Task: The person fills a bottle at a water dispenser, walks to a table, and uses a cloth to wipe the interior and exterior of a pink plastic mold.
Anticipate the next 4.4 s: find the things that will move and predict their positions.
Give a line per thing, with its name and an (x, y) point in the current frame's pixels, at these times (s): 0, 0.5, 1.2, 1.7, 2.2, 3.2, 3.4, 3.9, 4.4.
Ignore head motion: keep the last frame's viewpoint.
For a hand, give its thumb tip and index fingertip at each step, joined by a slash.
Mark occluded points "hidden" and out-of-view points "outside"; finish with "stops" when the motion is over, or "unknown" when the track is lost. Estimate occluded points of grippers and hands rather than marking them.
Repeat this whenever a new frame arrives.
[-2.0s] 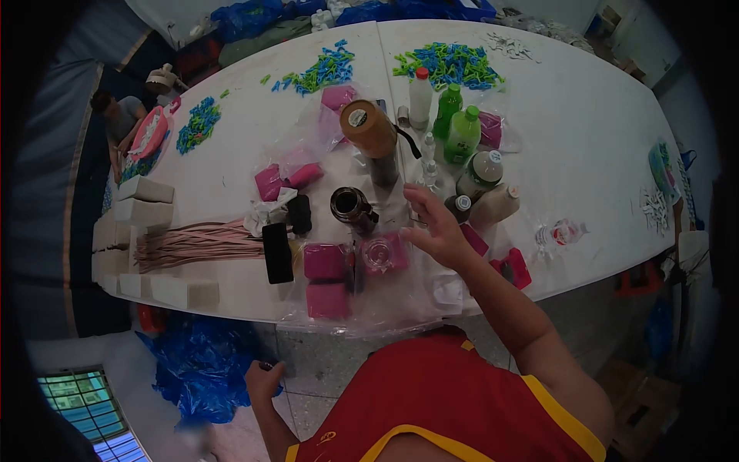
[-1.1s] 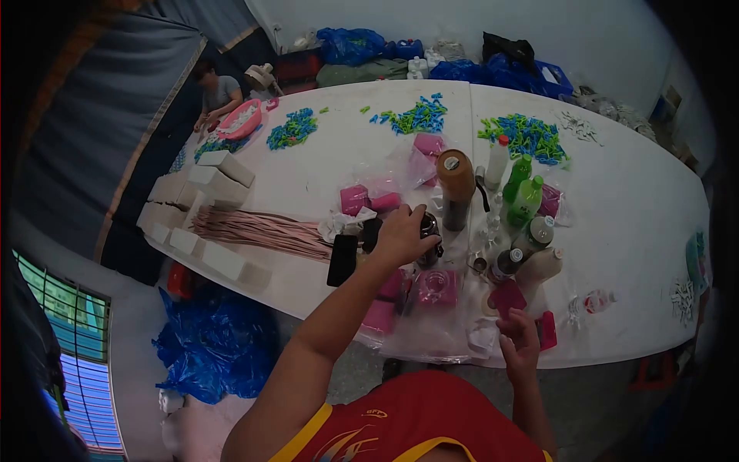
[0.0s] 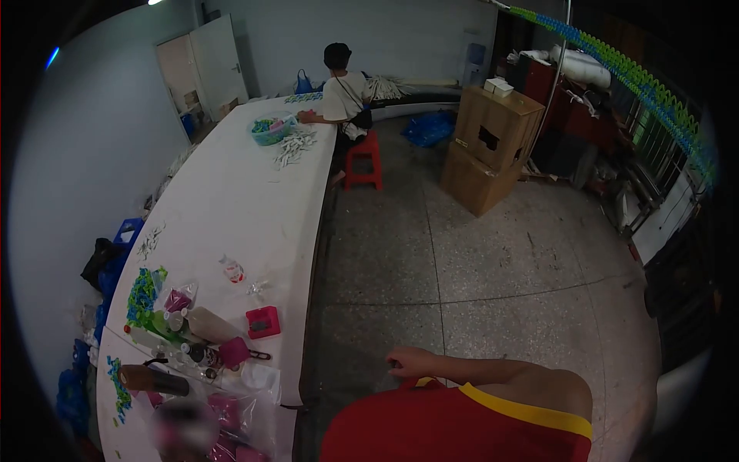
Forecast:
left hand: (165, 434)/(161, 435) (343, 327)/(339, 345) (337, 248)/(331, 252) (353, 207)/(346, 212) (378, 173)/(372, 177) (389, 101)/(386, 104) (381, 103)/(381, 104) (378, 87)/(377, 87) (411, 68)/(410, 69)
right hand: (391, 373)/(388, 362) (449, 286)/(446, 278) (452, 260)/(457, 262) (451, 229)/(454, 234) (459, 202)/(462, 208) (437, 135)/(438, 138) (442, 121)/(442, 124) (437, 110)/(438, 111) (438, 121)/(439, 121)

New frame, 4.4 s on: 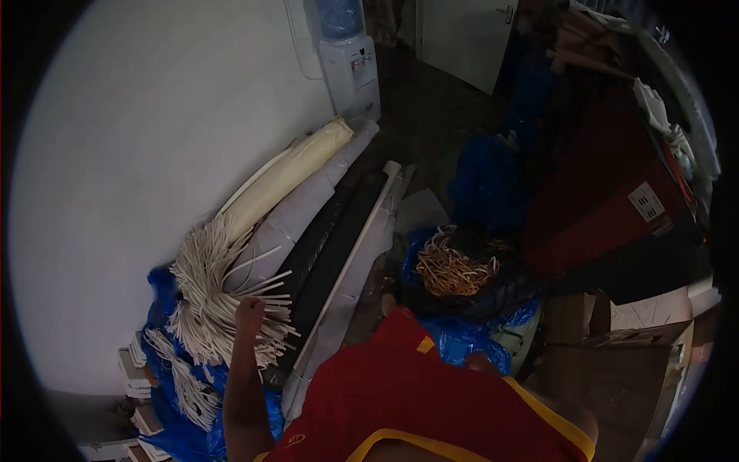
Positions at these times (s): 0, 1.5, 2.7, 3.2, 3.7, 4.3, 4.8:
left hand: (262, 305)/(260, 305) (387, 152)/(391, 152) (453, 120)/(457, 121) (448, 114)/(451, 115) stops
right hand: (465, 365)/(470, 364) (394, 75)/(396, 79) (366, 92)/(366, 93) stops

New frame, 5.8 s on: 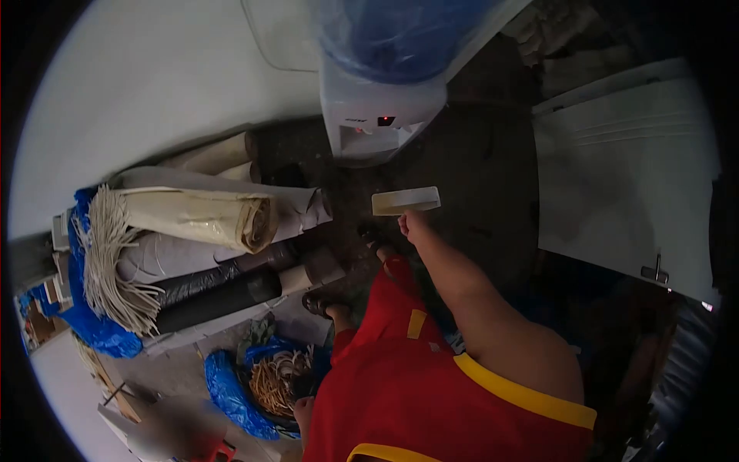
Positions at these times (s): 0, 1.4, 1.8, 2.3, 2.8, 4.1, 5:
white plastic drip tray: (405, 201) (361, 158) (361, 158) (361, 158) hidden hidden hidden
left hand: (309, 397)/(310, 398) (275, 411)/(279, 415) (279, 396)/(281, 401) (269, 370)/(272, 371) (307, 405)/(310, 407) (242, 431)/(244, 430) (225, 461)/(228, 461)
right hand: (403, 211)/(402, 212) (421, 279)/(424, 286) (411, 243)/(417, 251) (407, 213)/(416, 219) (309, 231)/(318, 231) (127, 402)/(130, 396) (159, 457)/(159, 453)

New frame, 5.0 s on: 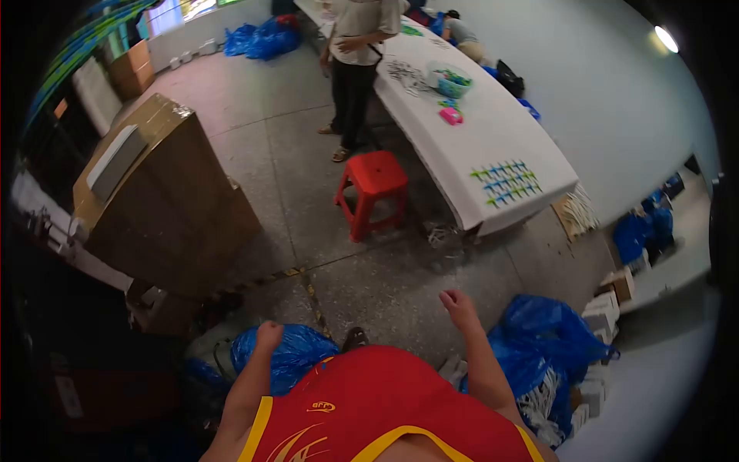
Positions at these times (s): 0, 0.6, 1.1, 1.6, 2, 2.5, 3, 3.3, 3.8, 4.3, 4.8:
left hand: (280, 333)/(277, 333) (274, 296)/(274, 303) (268, 235)/(269, 243) (252, 135)/(251, 140) (239, 101)/(238, 104) (232, 71)/(232, 72) (254, 52)/(253, 52) (265, 46)/(264, 47) (289, 27)/(289, 28) stops
right hand: (444, 296)/(445, 298) (383, 156)/(388, 163) (259, 96)/(261, 98) (250, 67)/(253, 70) (259, 39)/(263, 43) (296, 8)/(293, 13) (318, 55)/(319, 59) (324, 34)/(324, 39) (327, 27)/(330, 28) (335, 25)/(338, 26) (335, 25)/(338, 25)

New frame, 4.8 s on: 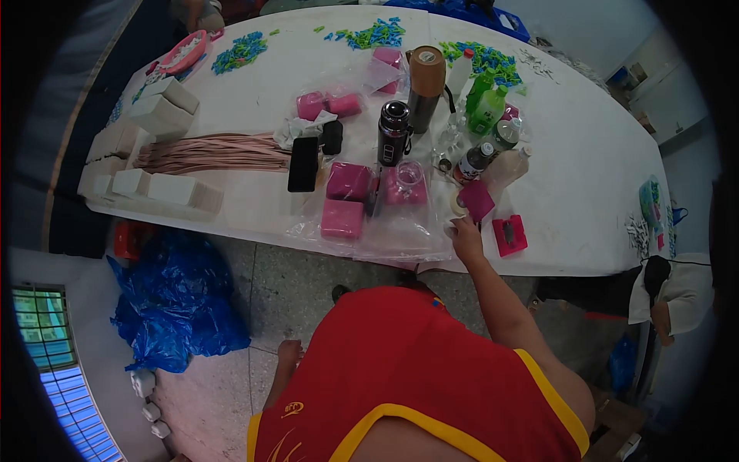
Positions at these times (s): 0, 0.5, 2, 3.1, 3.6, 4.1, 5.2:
left hand: (300, 341)/(301, 346) (302, 330)/(303, 336) (295, 329)/(295, 333) (301, 342)/(304, 347) (299, 335)/(299, 340) (302, 329)/(303, 335) (259, 319)/(261, 320)
right hand: (451, 230)/(453, 222) (447, 228)/(453, 223) (456, 224)/(457, 226) (450, 235)/(448, 226) (449, 232)/(451, 227) (449, 220)/(455, 227) (444, 329)/(448, 325)

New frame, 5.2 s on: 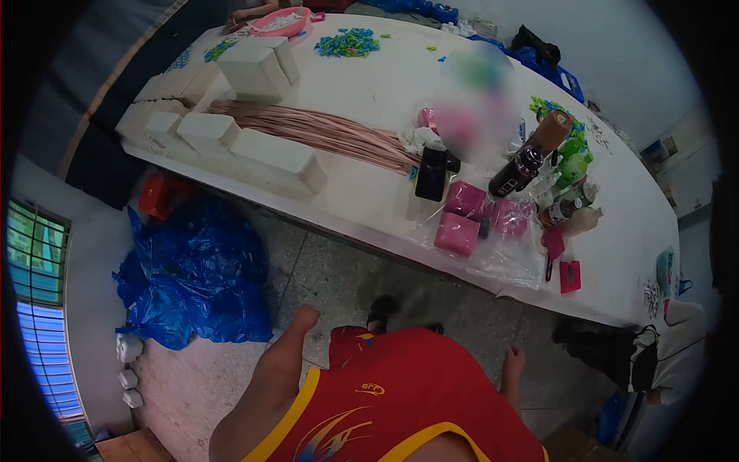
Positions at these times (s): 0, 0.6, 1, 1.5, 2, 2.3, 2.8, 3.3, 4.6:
white wiping cloth: (525, 259) (525, 259) (525, 259) (525, 259) (525, 259) (525, 259) (525, 259) (536, 278) (558, 265)
left hand: (315, 318)/(315, 320) (361, 326)/(358, 325) (392, 334)/(388, 332) (379, 301)/(374, 294) (365, 296)/(358, 297) (369, 296)/(362, 298) (380, 290)/(376, 294) (498, 302)/(492, 298) (539, 302)/(533, 298)
right hand: (508, 350)/(509, 348) (454, 422)/(455, 421) (411, 446)/(409, 447) (437, 426)/(428, 430) (424, 404)/(416, 407) (428, 392)/(423, 395) (535, 314)/(539, 312) (559, 283)/(555, 288) (571, 272)/(574, 273)

